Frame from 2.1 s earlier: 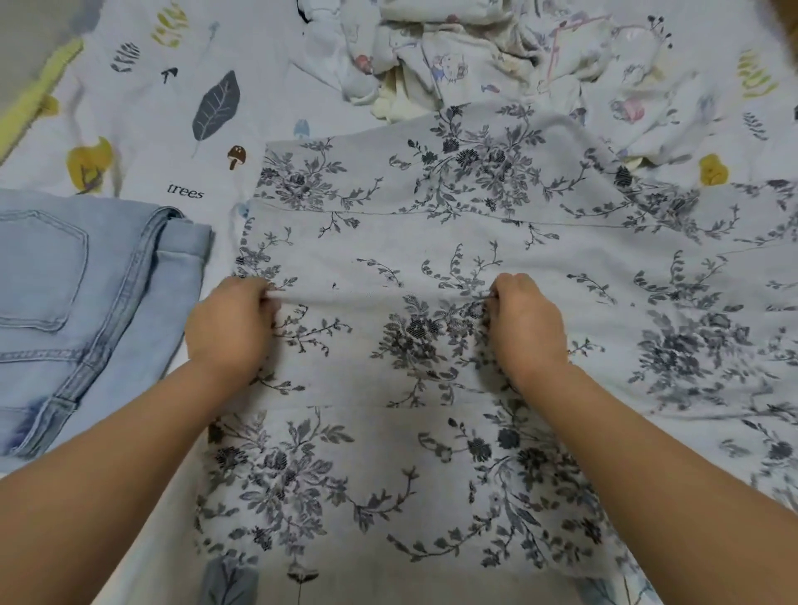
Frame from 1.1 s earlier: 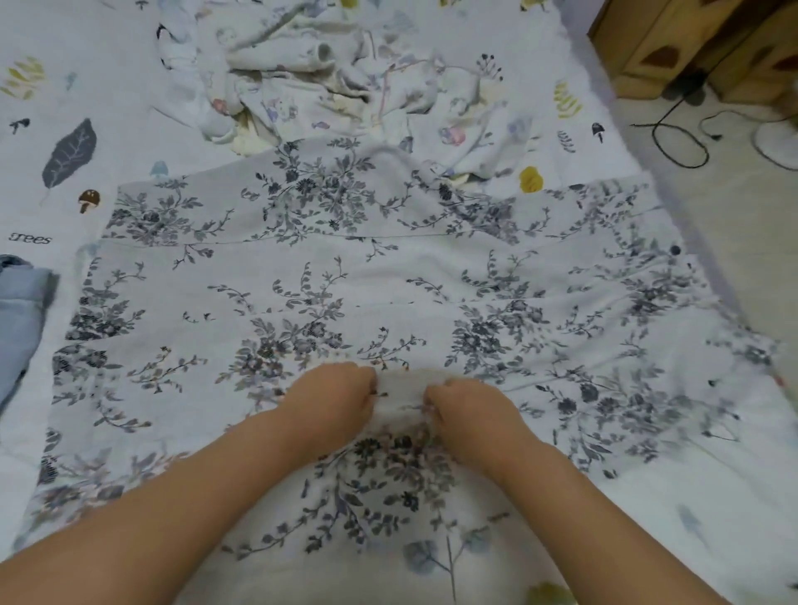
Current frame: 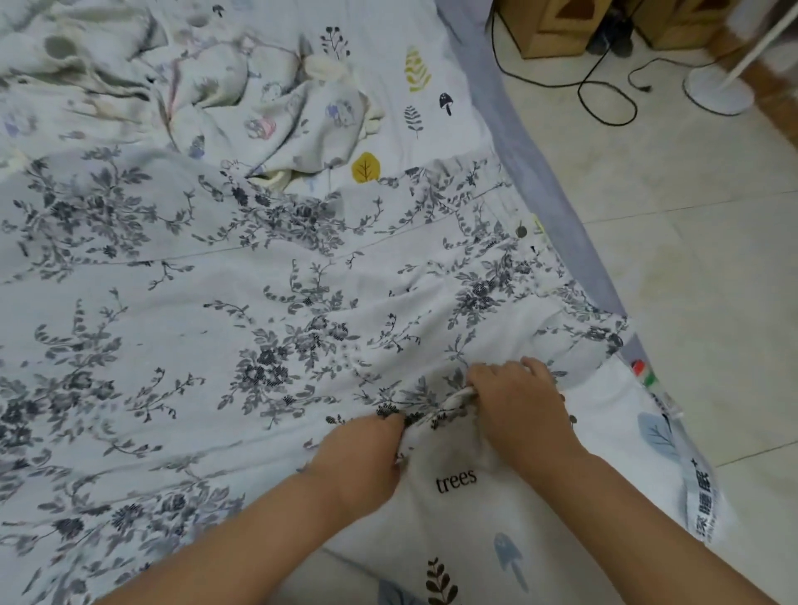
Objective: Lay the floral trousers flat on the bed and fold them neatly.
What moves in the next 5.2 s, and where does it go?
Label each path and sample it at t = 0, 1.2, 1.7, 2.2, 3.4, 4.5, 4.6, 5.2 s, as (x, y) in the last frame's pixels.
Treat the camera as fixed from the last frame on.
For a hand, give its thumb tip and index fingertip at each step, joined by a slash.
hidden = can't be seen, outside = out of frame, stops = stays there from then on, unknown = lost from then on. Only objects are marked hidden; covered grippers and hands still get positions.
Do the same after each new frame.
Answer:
grey floral trousers: (249, 337) (284, 262) (309, 244) (313, 261) (272, 239) (188, 258) (178, 253) (109, 263)
left hand: (408, 450)/(400, 436) (252, 187)/(228, 197) (279, 177)/(272, 181) (321, 219)/(301, 207) (336, 228)/(331, 234) (126, 297)/(117, 293) (103, 309)/(88, 300) outside
right hand: (483, 398)/(468, 382) (454, 168)/(461, 167) (488, 147)/(501, 154) (465, 175)/(490, 183) (477, 206)/(476, 208) (173, 280)/(162, 264) (159, 254)/(153, 256) (133, 138)/(145, 145)

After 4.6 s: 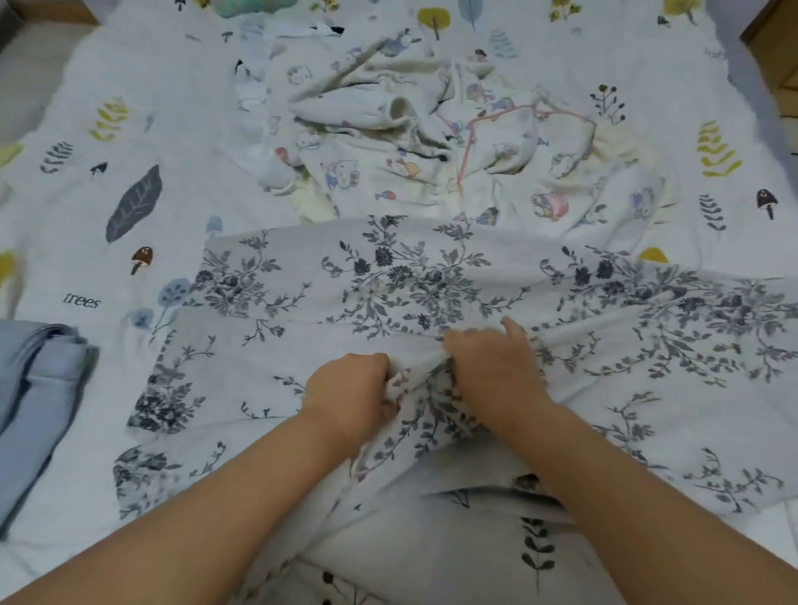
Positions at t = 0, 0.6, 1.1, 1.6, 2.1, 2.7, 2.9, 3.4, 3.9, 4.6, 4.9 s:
grey floral trousers: (480, 349) (418, 349) (403, 350) (391, 341) (410, 349) (412, 368) (390, 426) (348, 455) (328, 447) (333, 463) (434, 456)
left hand: (391, 389)/(381, 378) (236, 281)/(224, 271) (227, 322)/(242, 282) (209, 277)/(191, 287) (154, 347)/(131, 350) (139, 380)/(113, 402) (57, 479)/(30, 507) (95, 454)/(58, 452) (87, 422)/(63, 430) (81, 465)/(75, 431) (255, 423)/(247, 381)
right hand: (463, 348)/(446, 342) (468, 219)/(477, 228) (431, 231)/(438, 231) (428, 249)/(436, 211) (386, 472)/(375, 441) (382, 454)/(352, 415) (319, 592)/(320, 584) (377, 340)/(385, 312) (379, 292)/(393, 272) (342, 425)/(336, 380) (435, 446)/(428, 391)

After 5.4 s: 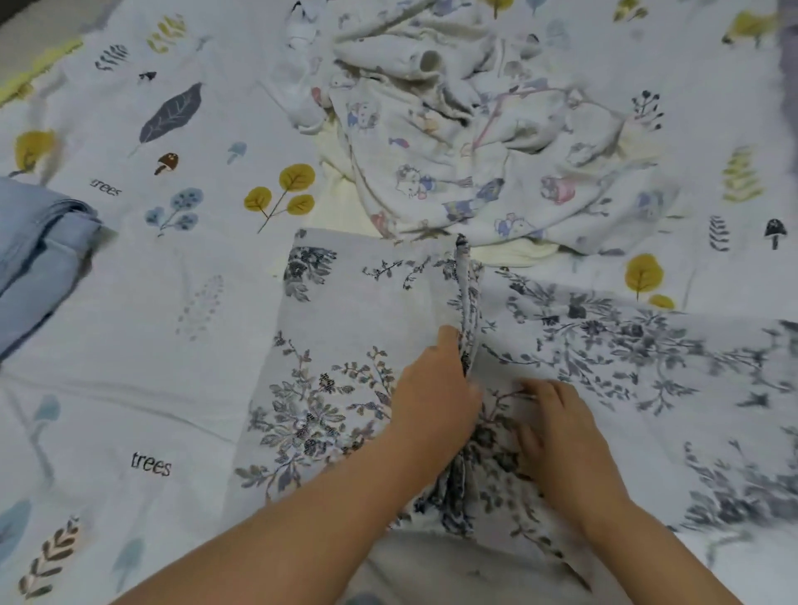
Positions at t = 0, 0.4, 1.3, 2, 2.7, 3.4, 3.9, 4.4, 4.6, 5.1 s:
grey floral trousers: (486, 380) (505, 389) (538, 396) (513, 401) (546, 411) (441, 396) (425, 393) (426, 394) (425, 391) (423, 416)
left hand: (462, 367)/(454, 339) (447, 374)/(457, 360) (425, 403)/(403, 347) (505, 434)/(489, 383) (461, 438)/(457, 394) (362, 369)/(343, 374) (345, 362)/(319, 336) (327, 378)/(291, 378) (333, 371)/(294, 373) (330, 375)/(292, 361)
right hand: (518, 419)/(516, 376) (480, 376)/(488, 377) (476, 432)/(500, 382) (766, 477)/outside (734, 408)/(795, 383) (384, 492)/(379, 439) (528, 428)/(555, 398) (515, 435)/(558, 398) (518, 417)/(564, 391) (512, 420)/(536, 380)

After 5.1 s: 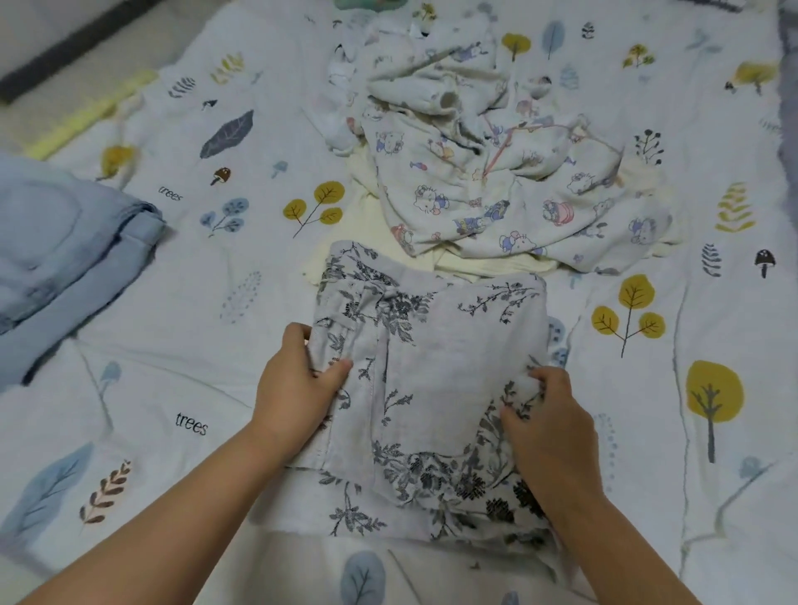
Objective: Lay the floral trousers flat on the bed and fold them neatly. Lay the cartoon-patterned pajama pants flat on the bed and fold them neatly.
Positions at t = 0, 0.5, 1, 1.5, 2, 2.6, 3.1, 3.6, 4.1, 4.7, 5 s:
grey floral trousers: (424, 393) (322, 389) (116, 354) (48, 279) (86, 281) (102, 266) stops
left hand: (349, 352)/(319, 338) (168, 360)/(127, 350) outside outside outside outside outside outside outside/(55, 162) (376, 183)/(386, 173) (404, 182)/(408, 176)
right hand: (501, 403)/(523, 370) (358, 369)/(381, 319) (37, 298)/(50, 244) outside (51, 192)/(46, 164) (61, 222)/(102, 179) (47, 232)/(80, 212) outside/(12, 241) (172, 230)/(210, 217) (516, 231)/(515, 232) (504, 224)/(501, 218)

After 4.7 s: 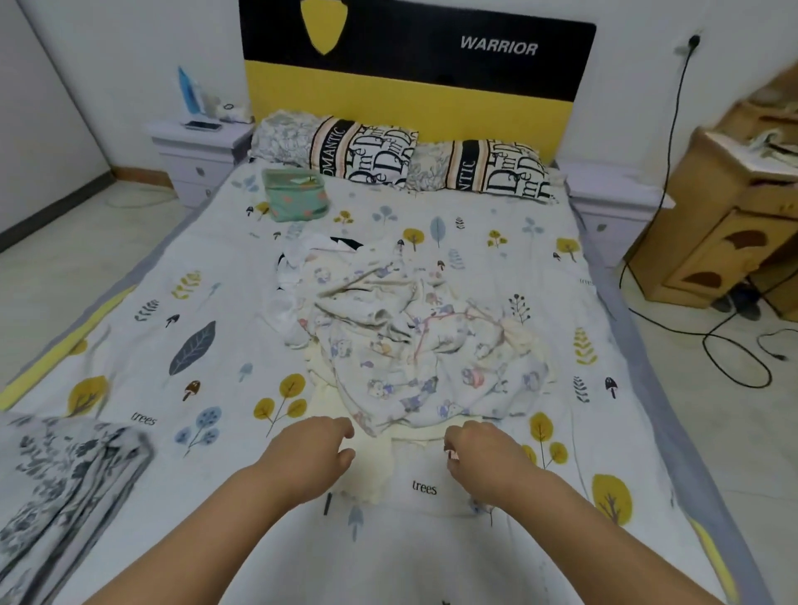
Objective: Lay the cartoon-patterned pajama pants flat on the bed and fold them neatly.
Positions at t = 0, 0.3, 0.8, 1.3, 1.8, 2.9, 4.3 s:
cartoon-patterned pajama pants: (368, 318) (368, 318) (368, 318) (377, 350) (426, 307) hidden (618, 578)
left hand: (355, 438)/(357, 419) (364, 404)/(364, 392) (365, 336)/(379, 299) (357, 352)/(357, 351) (371, 222)/(345, 194) unknown
right hand: (450, 448)/(448, 440) (439, 419)/(435, 409) (393, 386)/(420, 366) (424, 419)/(415, 408) (502, 329)/(532, 332) unknown

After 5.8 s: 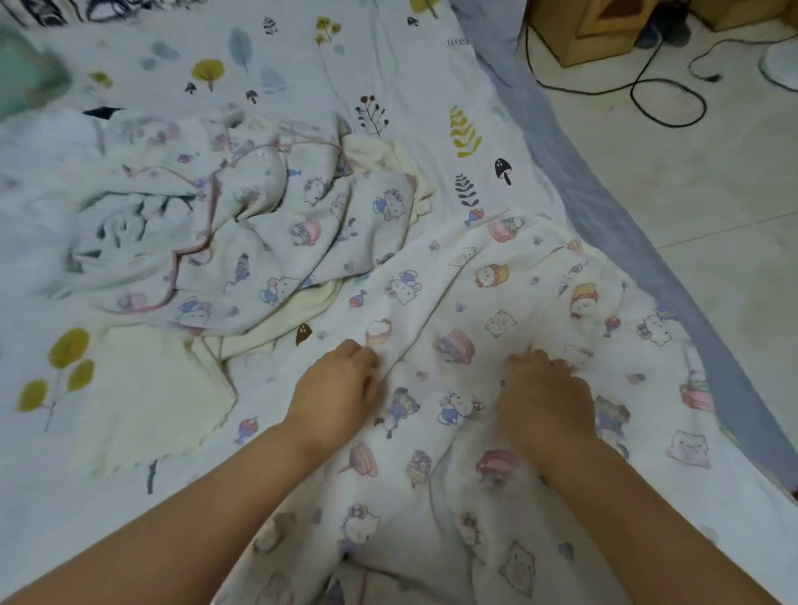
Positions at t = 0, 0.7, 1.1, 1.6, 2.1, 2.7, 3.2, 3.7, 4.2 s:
cartoon-patterned pajama pants: (474, 399) (350, 455) (310, 442) (198, 411) (246, 417) (271, 427) (400, 461) (340, 511) (328, 481)
left hand: (373, 369)/(373, 365) (102, 525)/(76, 564) outside outside outside (65, 529)/(77, 518) outside/(345, 576) outside outside
right hand: (510, 385)/(508, 360) (249, 498)/(231, 446) (195, 449)/(175, 401) (137, 334)/(134, 310) (113, 525)/(128, 462) (181, 540)/(185, 510) outside/(381, 561) outside/(440, 552) outside/(366, 581)

